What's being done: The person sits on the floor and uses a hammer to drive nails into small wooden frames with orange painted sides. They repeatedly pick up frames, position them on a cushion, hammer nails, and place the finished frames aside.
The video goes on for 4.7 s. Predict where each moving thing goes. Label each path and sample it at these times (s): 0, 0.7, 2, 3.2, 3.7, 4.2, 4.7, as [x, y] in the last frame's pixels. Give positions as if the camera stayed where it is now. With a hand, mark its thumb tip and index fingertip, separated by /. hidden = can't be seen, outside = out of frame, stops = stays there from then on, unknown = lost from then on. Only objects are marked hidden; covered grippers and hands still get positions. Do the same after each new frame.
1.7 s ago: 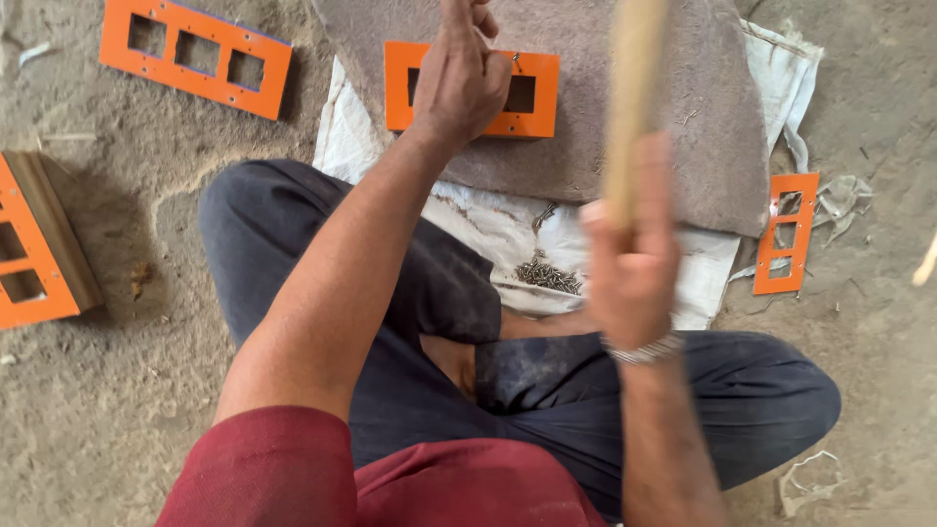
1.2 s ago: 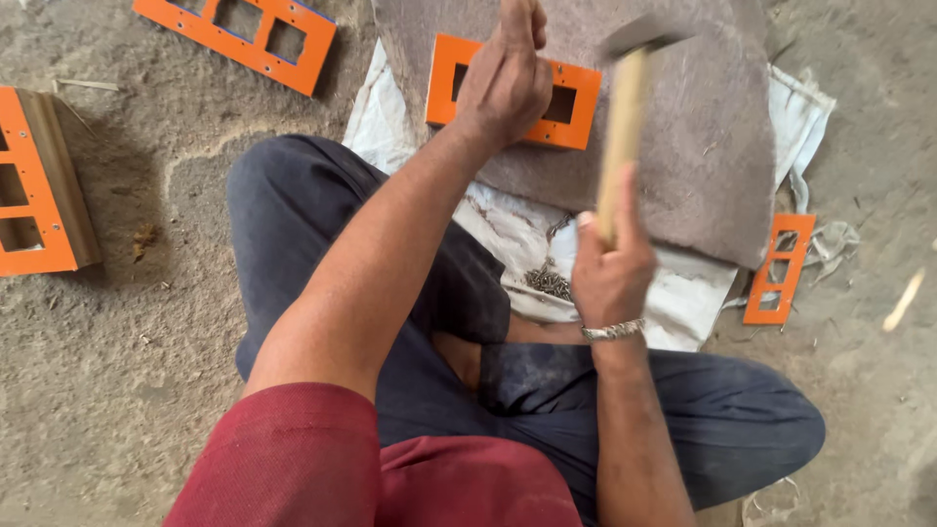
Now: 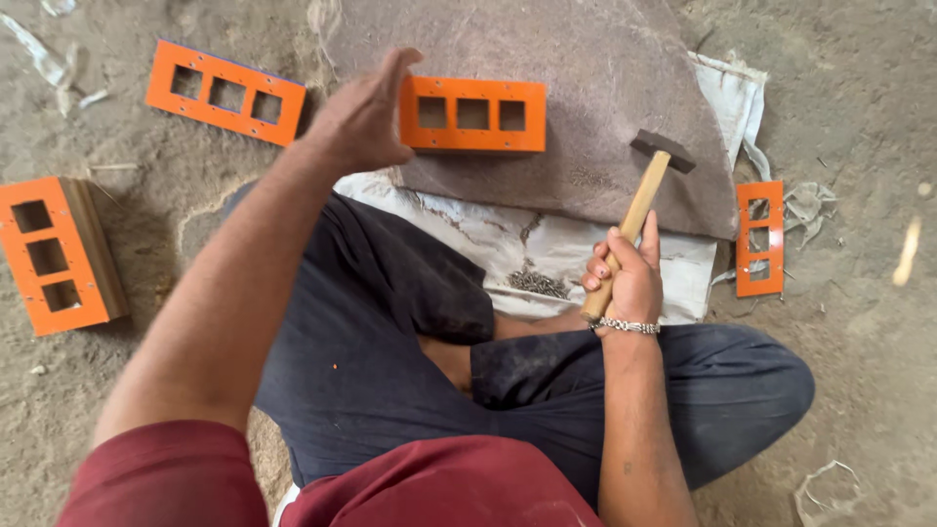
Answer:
wooden-handled hammer: [638, 209] [631, 210] [627, 211] [600, 192] [517, 144] [523, 127] [571, 71]
left hand: [402, 149]/[413, 60] [509, 274]/[518, 262] [435, 88]/[446, 83] [456, 83]/[460, 84] [462, 82]/[449, 29] [464, 83]/[441, 27] [441, 75]/[422, 6]
right hand: [615, 234]/[650, 208] [611, 231]/[641, 206] [603, 234]/[637, 210] [564, 251]/[610, 207] [510, 226]/[532, 164] [516, 220]/[538, 161] [550, 191]/[591, 125]

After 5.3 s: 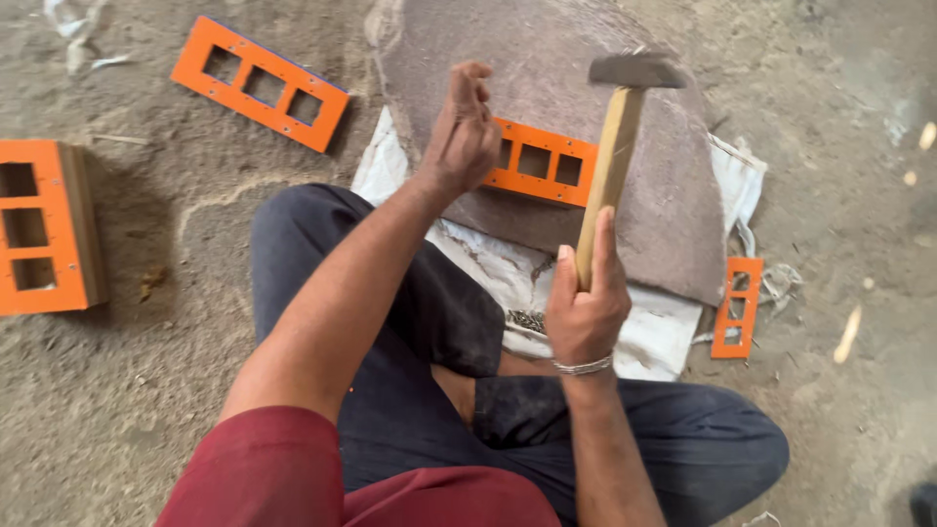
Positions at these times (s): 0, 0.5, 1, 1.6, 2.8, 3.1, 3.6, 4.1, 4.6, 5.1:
wooden-handled hammer: [612, 161] [634, 247] [624, 266] [618, 263] [598, 261] [597, 263] [598, 267] [600, 247] [586, 225] [588, 211]
wooden frame with orange three-hole face: [533, 161] [532, 160] [509, 154] [520, 170] [512, 168] stops
left hand: [479, 114]/[486, 65] [512, 169]/[533, 95] [497, 251]/[505, 184] [533, 241]/[550, 194] [528, 215]/[524, 219] [528, 156]/[525, 153] [536, 146]/[538, 139] [539, 153]/[541, 148] [542, 149]/[543, 121] [543, 147]/[530, 120]
right hand: [567, 254]/[609, 216] [596, 305]/[643, 269] [590, 298]/[630, 268] [582, 296]/[624, 264] [565, 299]/[604, 261] [564, 299]/[604, 262] [565, 304]/[604, 266] [564, 307]/[605, 270] [559, 291]/[594, 247] [562, 284]/[597, 240]

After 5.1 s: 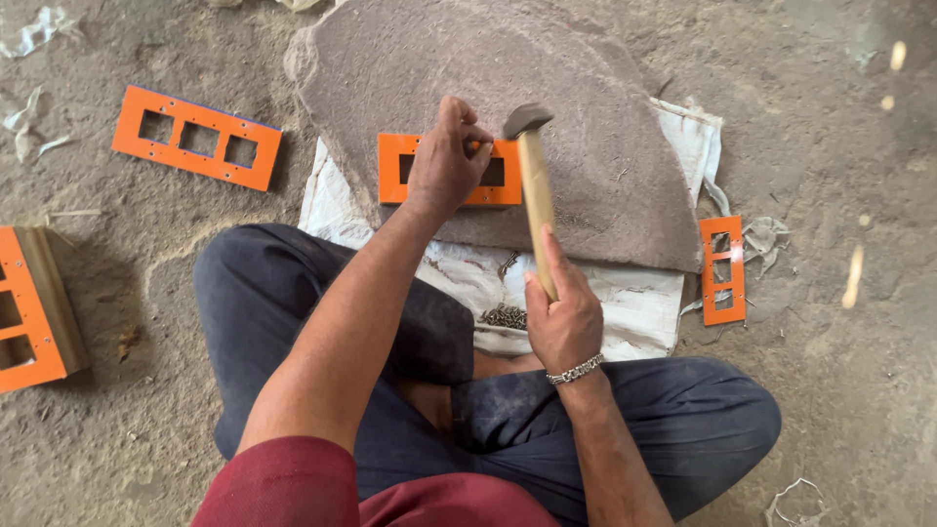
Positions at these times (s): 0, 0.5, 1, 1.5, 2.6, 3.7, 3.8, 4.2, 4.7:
wooden-handled hammer: [537, 198] [535, 204] [534, 209] [614, 223] [589, 249] [577, 253] [578, 253] [577, 254] [582, 248]
left hand: [487, 142]/[466, 119] [486, 144]/[468, 116] [486, 144]/[467, 113] [469, 133]/[456, 99] [493, 311]/[496, 301] [492, 320]/[489, 314] [492, 319]/[488, 311] [504, 300]/[500, 293] [399, 127]/[400, 121]
right hand: [527, 275]/[551, 225] [526, 279]/[551, 227] [523, 277]/[545, 226] [552, 265]/[557, 259] [560, 284]/[597, 247] [548, 287]/[588, 252] [548, 286]/[588, 252] [548, 288]/[589, 255] [553, 284]/[594, 248]

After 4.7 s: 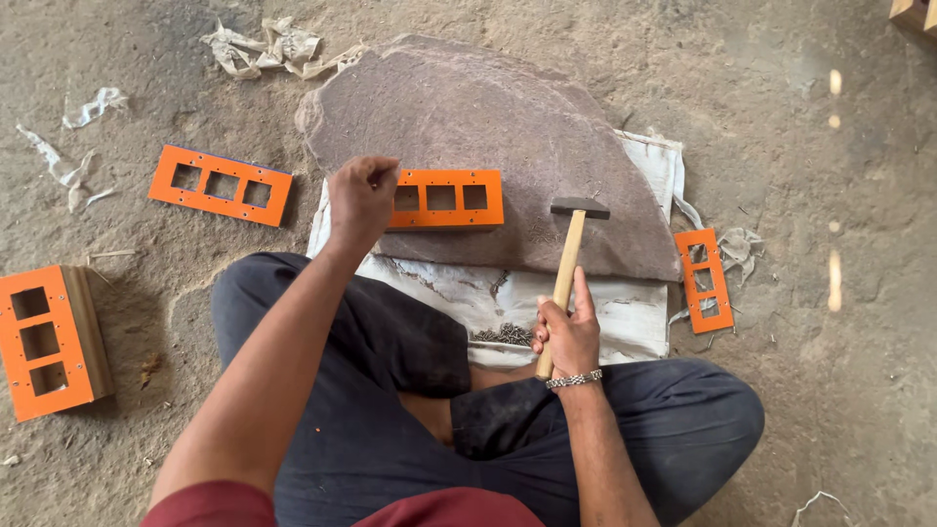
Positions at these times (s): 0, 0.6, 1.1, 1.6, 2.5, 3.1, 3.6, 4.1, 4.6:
wooden-handled hammer: [567, 268] [558, 266] [495, 248] [466, 220] [465, 223] [716, 252] [450, 223] [472, 225] [571, 265]
left hand: [394, 170]/[395, 165] [415, 180]/[418, 172] [418, 180]/[421, 173] [415, 173]/[399, 150] [415, 176]/[394, 154] [377, 148]/[399, 150] [385, 155]/[398, 153] [394, 160]/[396, 156] [453, 215]/[466, 152]
right hand: [542, 302]/[579, 268] [537, 314]/[573, 272] [494, 317]/[510, 266] [470, 285]/[479, 231] [471, 289]/[479, 237] [559, 270]/[622, 274] [467, 266]/[475, 219] [479, 284]/[493, 232] [553, 294]/[584, 261]

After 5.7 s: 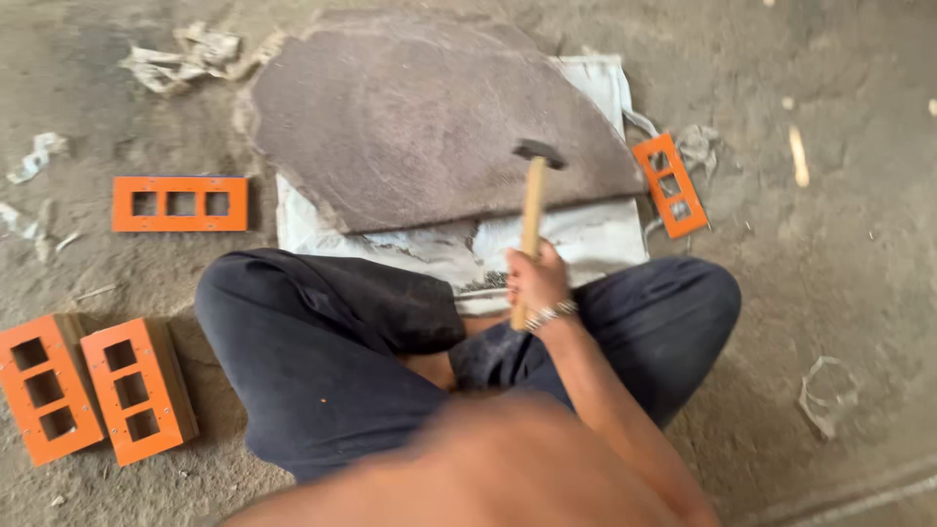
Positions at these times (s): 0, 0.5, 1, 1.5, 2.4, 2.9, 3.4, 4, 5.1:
wooden-handled hammer: [531, 220] [825, 317] [639, 395] [655, 398] hidden hidden [617, 333] stops
left hand: [627, 483]/[635, 450] [392, 399]/[407, 350] [643, 404]/[649, 378] [628, 383]/[636, 348] [425, 185]/[414, 125] [398, 301]/[400, 281] [439, 293]/[439, 264] [468, 314]/[475, 309] [480, 298]/[492, 275]
right hand: [512, 253]/[519, 250] [749, 368]/[767, 371] [587, 409]/[605, 394] [606, 407]/[626, 390] [420, 357]/[413, 318] [476, 350]/[470, 319] [548, 394]/[554, 363] [565, 434]/[577, 403] [530, 312]/[528, 284]

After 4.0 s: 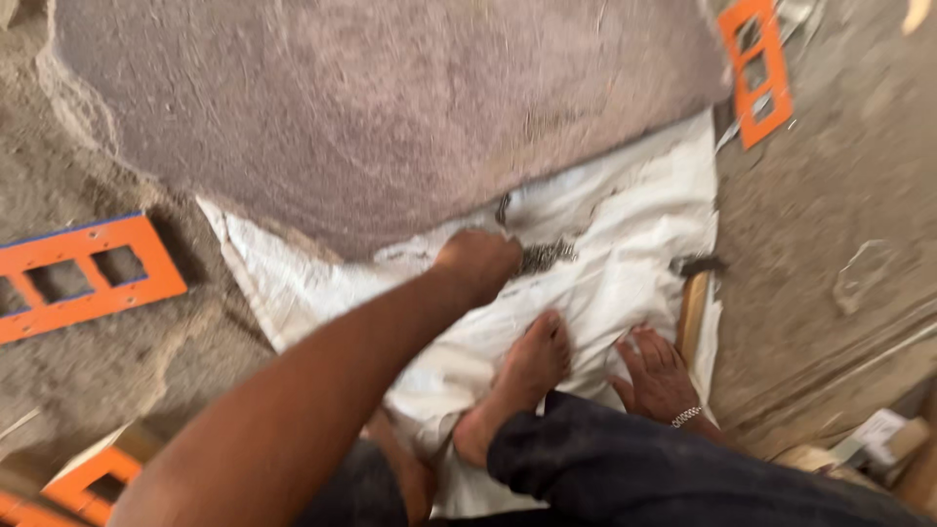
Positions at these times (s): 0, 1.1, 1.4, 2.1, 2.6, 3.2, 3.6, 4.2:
bunch of small nails: [543, 258] [543, 258] [547, 268] [543, 270] [542, 278] [543, 284] [499, 274] [510, 272]
left hand: [494, 274]/[499, 262] [510, 260]/[519, 225] [510, 268]/[527, 223] [514, 287]/[498, 237] [510, 279]/[514, 258] [505, 243]/[524, 258] [463, 222]/[483, 252] [479, 225]/[496, 249]
right hand: [610, 371]/[621, 338] [577, 272]/[572, 237] [553, 295]/[550, 254] [556, 284]/[559, 237] [535, 274]/[525, 247] [533, 310]/[528, 284] [537, 270]/[521, 248] [542, 294]/[537, 279]

